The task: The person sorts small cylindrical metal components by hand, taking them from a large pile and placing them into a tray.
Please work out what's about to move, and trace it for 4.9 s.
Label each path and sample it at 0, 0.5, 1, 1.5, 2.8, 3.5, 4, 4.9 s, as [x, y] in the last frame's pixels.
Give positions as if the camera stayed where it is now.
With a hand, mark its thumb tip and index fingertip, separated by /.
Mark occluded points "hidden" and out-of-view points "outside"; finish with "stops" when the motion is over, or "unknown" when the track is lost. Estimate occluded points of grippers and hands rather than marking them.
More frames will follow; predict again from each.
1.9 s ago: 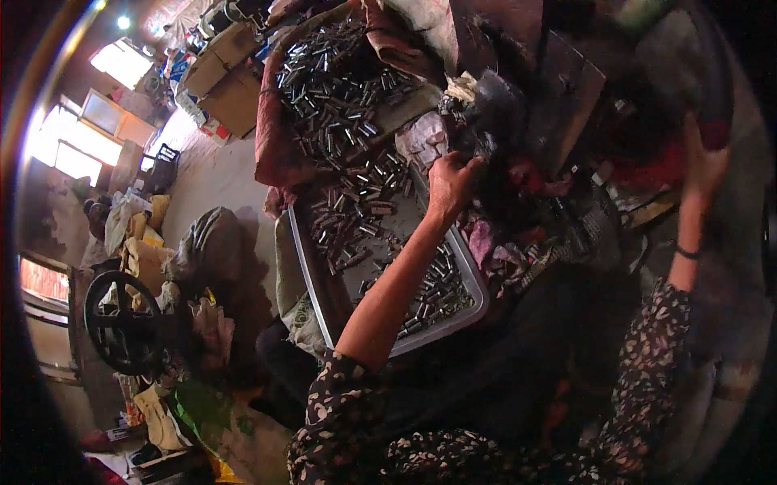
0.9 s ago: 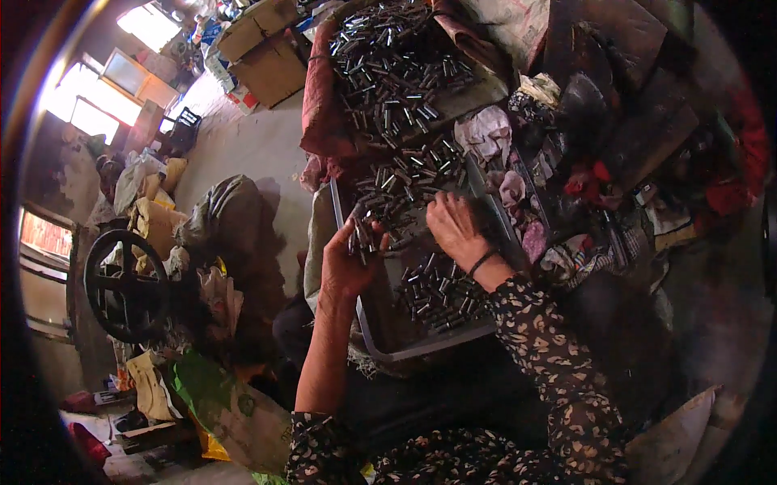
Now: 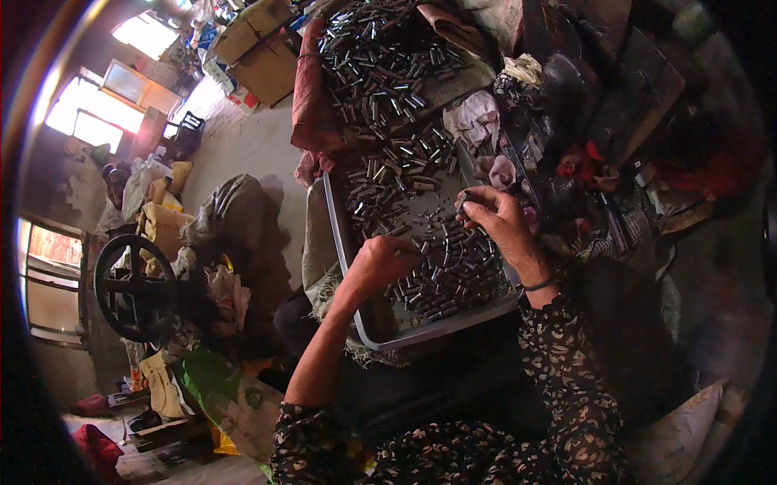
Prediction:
press handwheel with green spokes and red cloth wrap: [716, 103] [716, 103] [716, 103] [716, 103] [716, 103] [716, 103] [716, 103] [719, 70]
handful of small metal cylinders: [401, 255] [422, 232] [417, 235] [416, 235] [417, 238] [417, 250] [421, 253] [496, 176]
pinch of tiny metal pins: [463, 206] [453, 212] [444, 223] [445, 223] [441, 226] [440, 229] [438, 236] hidden
left hand: [420, 264]/[421, 259] [424, 235]/[429, 230] [429, 239]/[429, 232] [430, 242]/[427, 230] [424, 239]/[428, 233] [421, 239]/[427, 235] [433, 247]/[439, 243] [503, 161]/[506, 169]
right hand: [468, 202]/[462, 195] [459, 217]/[456, 207] [452, 217]/[448, 211] [449, 218]/[447, 218] [445, 220]/[446, 219] [443, 225]/[445, 226] [442, 233]/[439, 232] unknown

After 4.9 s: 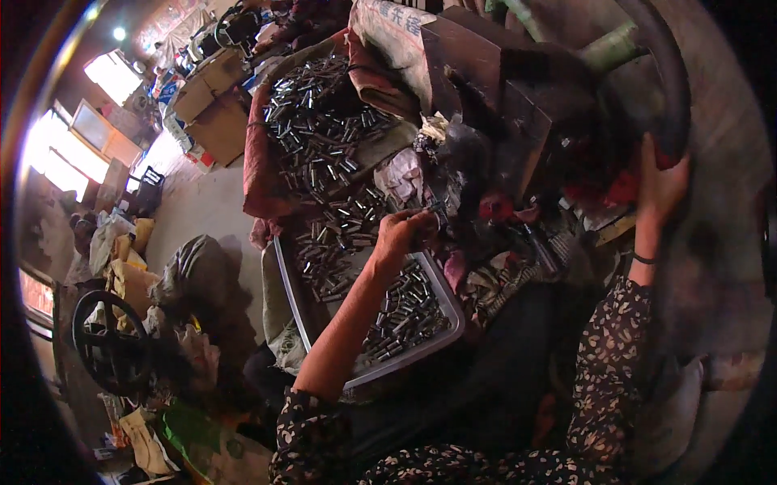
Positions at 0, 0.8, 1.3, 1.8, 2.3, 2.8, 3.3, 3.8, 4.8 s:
press handwheel with green spokes and red cloth wrap: [631, 79] [645, 99] [615, 106] stops
handful of small metal cylinders: [425, 226] [445, 204] [412, 218] [343, 289] [376, 284] [364, 292] stops
pinch of tiny metal pins: hidden hidden hidden [393, 293] [394, 265] [387, 276] stops
left hand: [429, 212]/[434, 218] [456, 192]/[455, 197] [421, 202]/[426, 203] [348, 277]/[353, 273] [382, 292]/[376, 286] [372, 292]/[374, 286] [380, 300]/[379, 287] [381, 292]/[381, 283] [378, 291]/[382, 287]
right hand: [651, 130]/[683, 132] [662, 79]/[678, 74] [521, 246]/[518, 229] [394, 299]/[393, 290] [394, 272]/[395, 259] [391, 273]/[392, 269] stops

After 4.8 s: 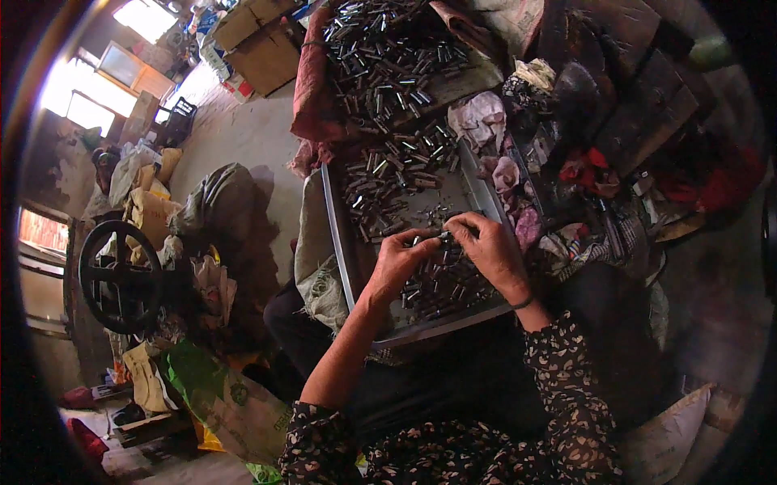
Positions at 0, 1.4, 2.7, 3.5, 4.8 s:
press handwheel with green spokes and red cloth wrap: [716, 103] [716, 103] [718, 90] [697, 68] [696, 77]
handful of small metal cylinders: [421, 242] [424, 253] [499, 177] [534, 159] [352, 231]
left hand: [436, 241]/[438, 237] [441, 255]/[442, 255] [510, 164]/[511, 174] [535, 150]/[525, 154] [332, 216]/[344, 207]
right hand: [451, 223]/[452, 220] [455, 236]/[451, 235] [727, 150]/[751, 170] unknown

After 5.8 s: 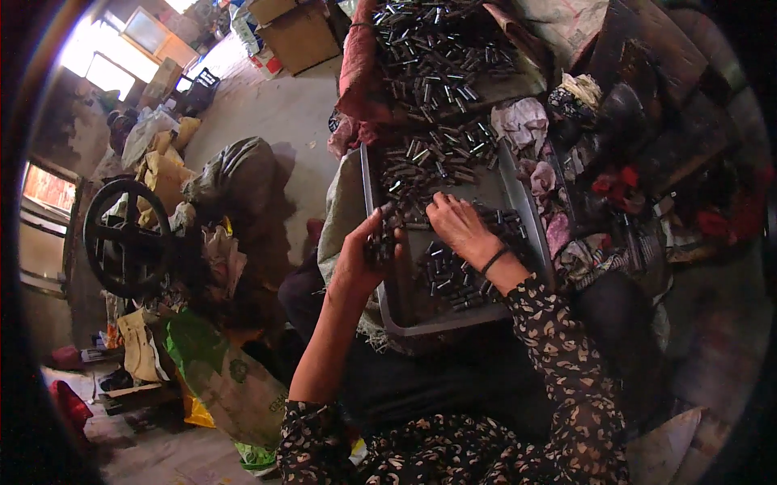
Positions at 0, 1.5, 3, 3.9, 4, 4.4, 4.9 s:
handful of small metal cylinders: [382, 239] [442, 248] [336, 234] [435, 232] [437, 239] [447, 241] [447, 243]
pinch of tiny metal pins: hidden [462, 233] [473, 226] stops
left hand: [369, 212]/[386, 213] [448, 222]/[460, 225] [325, 212]/[334, 211] [444, 225]/[443, 230] [445, 226]/[450, 228] [453, 230]/[455, 227] [453, 230]/[456, 223]
right hand: [440, 215]/[438, 212] [469, 239]/[465, 220] [472, 230]/[471, 223] [482, 226]/[480, 214] stops

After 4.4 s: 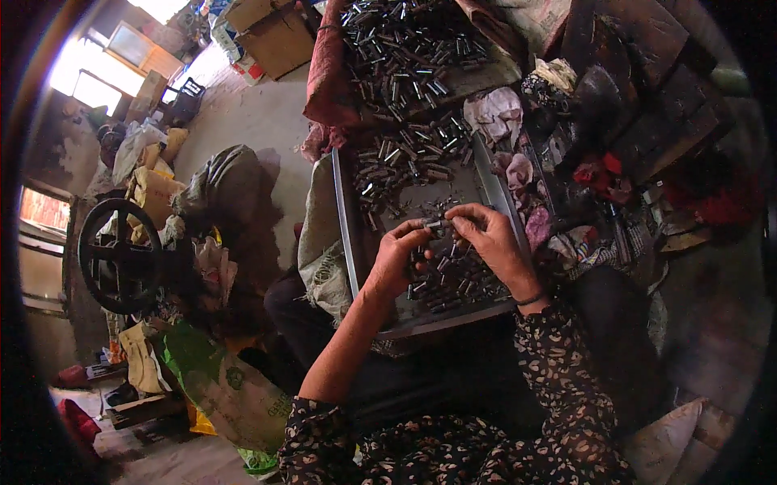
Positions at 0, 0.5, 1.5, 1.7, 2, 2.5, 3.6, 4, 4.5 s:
handful of small metal cylinders: [420, 242] [419, 244] [416, 244] [416, 246] [415, 250] [432, 251] [436, 255] [440, 256] [444, 258]
pinch of tiny metal pins: [449, 219] [448, 221] [440, 231] [437, 232] [438, 232] [459, 240] [468, 246] [474, 243] [475, 245]
left hand: [425, 231]/[427, 228] [425, 232]/[428, 223] [421, 235]/[425, 231] [424, 237]/[427, 231] [425, 242]/[430, 238] [445, 249]/[445, 245] [449, 253]/[451, 253] [453, 254]/[451, 251] [459, 260]/[455, 261]
right hand: [456, 222]/[448, 215] [456, 227]/[452, 216] [448, 235]/[445, 230] [446, 236]/[444, 232] [445, 236]/[443, 232] [466, 247]/[463, 242] [475, 254]/[473, 246] [480, 241]/[472, 240] [479, 239]/[473, 241]

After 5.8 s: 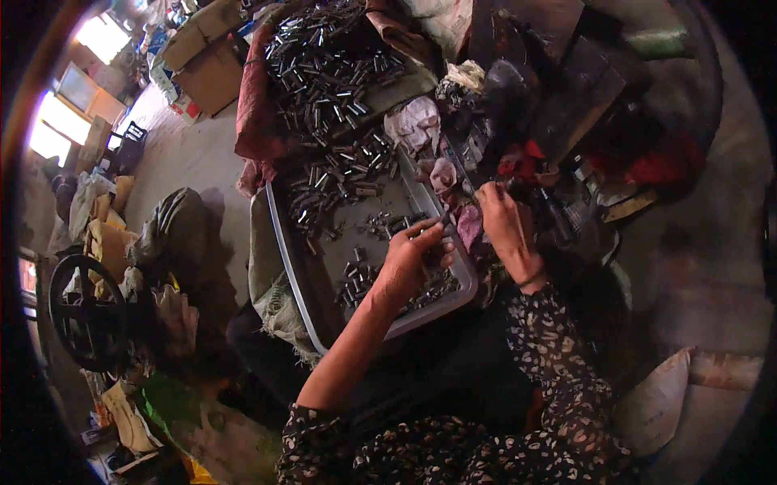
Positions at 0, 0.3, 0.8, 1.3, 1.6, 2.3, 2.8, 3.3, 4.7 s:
handful of small metal cylinders: [432, 245] [441, 237] [441, 222] [438, 173] [439, 165] [461, 160] [338, 222] [281, 260] [375, 230]
left hand: [443, 223]/[448, 223] [453, 226]/[455, 226] [461, 214]/[459, 218] [447, 158]/[449, 170] [449, 153]/[449, 164] [472, 141]/[470, 152] [322, 196]/[336, 194] [265, 237]/[278, 234] [386, 231]/[385, 223]
right hand: [486, 192]/[490, 189] [464, 211]/[463, 208] [671, 182]/[690, 172] [677, 121]/[701, 127] [684, 88]/[696, 95] [681, 117]/[714, 120] [394, 209]/[383, 196] [324, 257]/[324, 253] [409, 212]/[405, 213]

